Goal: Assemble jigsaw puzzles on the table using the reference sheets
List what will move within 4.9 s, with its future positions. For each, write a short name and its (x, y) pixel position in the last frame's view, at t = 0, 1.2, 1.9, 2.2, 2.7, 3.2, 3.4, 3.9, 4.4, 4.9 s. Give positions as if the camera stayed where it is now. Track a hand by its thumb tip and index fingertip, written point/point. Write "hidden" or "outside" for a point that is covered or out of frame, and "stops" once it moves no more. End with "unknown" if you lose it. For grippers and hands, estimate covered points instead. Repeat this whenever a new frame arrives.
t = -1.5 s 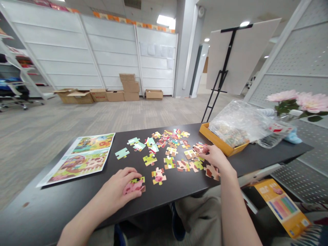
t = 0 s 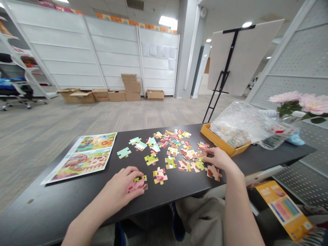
brown and green puzzle piece: hidden hidden hidden (204, 145) (163, 159) (132, 163) (127, 163) (129, 166) (127, 169) (126, 167)
lime and cream edge puzzle piece: hidden hidden (186, 135) (186, 135) (186, 135) (186, 135) (186, 135) (186, 135) (185, 136) (157, 147)
left hand: (142, 188)/(143, 178) (142, 188)/(144, 179) (129, 170)/(131, 173) (118, 165)/(120, 169) (146, 169)/(146, 163) (130, 162)/(133, 158) (124, 164)/(126, 158) (126, 166)/(130, 162) (133, 168)/(137, 166) (143, 192)/(144, 181)
right hand: (203, 158)/(205, 155) (200, 159)/(199, 150) (198, 155)/(202, 151) (202, 143)/(205, 141) (164, 156)/(168, 156) (155, 159)/(154, 159) (164, 155)/(163, 156) (190, 133)/(189, 133) (186, 136)/(190, 131) (162, 145)/(169, 143)

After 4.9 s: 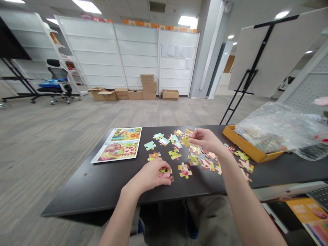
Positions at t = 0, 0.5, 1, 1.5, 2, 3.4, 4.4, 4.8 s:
lime and cream edge puzzle piece: (187, 141) (174, 170) (175, 172) (175, 173) (171, 162) (163, 163) stops
left hand: (171, 182)/(171, 173) (166, 181)/(167, 171) (163, 184)/(164, 171) (159, 183)/(162, 169) (161, 184)/(162, 157) (155, 181)/(154, 165) (160, 181)/(161, 170) (166, 183)/(166, 169)
right hand: (189, 141)/(194, 140) (175, 169)/(175, 166) (176, 172)/(178, 168) (176, 172)/(180, 168) (172, 159)/(167, 156) (165, 159)/(164, 154) (167, 154)/(167, 154) (178, 151)/(179, 153)

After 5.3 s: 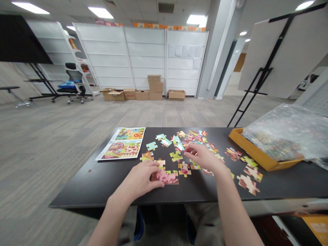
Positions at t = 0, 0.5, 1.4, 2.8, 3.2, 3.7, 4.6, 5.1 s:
brown and green puzzle piece: (147, 157) (147, 157) (148, 158) (138, 154) stops
lime and cream edge puzzle piece: (160, 165) (160, 167) (159, 170) (159, 169) (160, 170) (158, 172) (157, 169) (159, 171)
left hand: (163, 184)/(160, 176) (163, 184)/(159, 179) (144, 162)/(146, 154) (138, 156)/(137, 150) (169, 181)/(168, 166) (166, 185)/(166, 168) (165, 179)/(163, 164) (165, 178)/(163, 163)
right hand: (185, 154)/(186, 156) (189, 155)/(188, 156) (164, 186)/(161, 168) (213, 151)/(211, 151) (208, 159)/(213, 155) (214, 159)/(216, 154) (219, 158)/(218, 152) (212, 157)/(216, 154)

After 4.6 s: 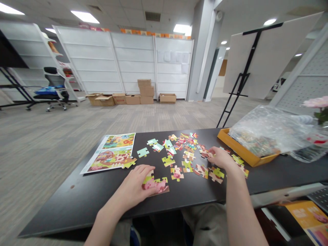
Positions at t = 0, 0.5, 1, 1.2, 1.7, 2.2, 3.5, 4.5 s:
red and brown puzzle piece: (223, 153) (223, 153) (223, 153) (223, 152) (222, 151) (220, 149) (214, 146) (214, 146)
green puzzle piece: (238, 160) (238, 160) (238, 160) (238, 160) hidden hidden (220, 150) (217, 154)
left hand: (157, 187)/(155, 171) (157, 185)/(155, 169) (158, 189)/(158, 172) (158, 189)/(158, 173) (157, 191)/(158, 174) (158, 190)/(158, 175) (158, 190)/(158, 175) (163, 189)/(161, 174)
right hand: (210, 159)/(209, 153) (204, 158)/(207, 154) (200, 150)/(203, 149) (205, 148)/(207, 148) (223, 152)/(226, 148) (221, 144)/(222, 142) (218, 155)/(219, 148) (237, 170)/(236, 164)

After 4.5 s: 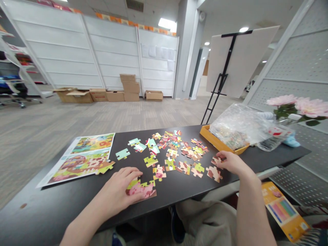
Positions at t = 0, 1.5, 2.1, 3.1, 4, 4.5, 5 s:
pink pig face puzzle piece: (159, 173) (159, 173) (159, 173) (162, 174) (169, 180) (179, 188) (178, 188)
cream and brown puzzle piece: (217, 162) (213, 156) stops
left hand: (144, 192)/(142, 176) (143, 193)/(143, 176) (139, 194)/(139, 175) (146, 188)/(146, 176) (168, 190)/(164, 183) (173, 193)/(174, 190) (143, 201)/(143, 182)
right hand: (216, 163)/(216, 158) (188, 159)/(186, 157) (177, 158)/(176, 156) (162, 171)/(161, 168) (186, 149)/(184, 151) (175, 154)/(179, 154) (175, 156)/(178, 152)

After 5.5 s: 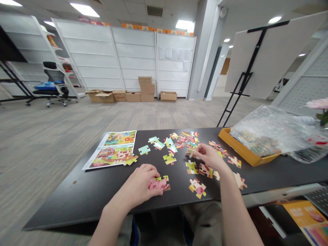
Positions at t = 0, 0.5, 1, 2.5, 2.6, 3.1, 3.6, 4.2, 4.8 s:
pink pig face puzzle piece: (197, 188) (197, 188) (197, 188) (197, 188) (197, 188) (199, 184) (195, 178) (183, 168) (181, 165)
cream fence puzzle piece: (192, 152) (183, 162) (179, 175) (175, 182) (175, 182) (179, 182) (178, 181) (193, 191) (196, 184)
left hand: (162, 193)/(160, 181) (164, 189)/(160, 180) (168, 192)/(165, 179) (173, 192)/(173, 179) (173, 192)/(173, 178) (176, 191)/(178, 179) (171, 187)/(176, 171) (189, 200)/(190, 184) (194, 193)/(193, 181)
right hand: (193, 153)/(197, 153) (184, 163)/(182, 156) (180, 171)/(187, 174) (181, 175)/(189, 178) (187, 177)/(192, 176) (195, 179)/(196, 174) (190, 172)/(192, 169) (181, 163)/(182, 163) (208, 154)/(208, 154)

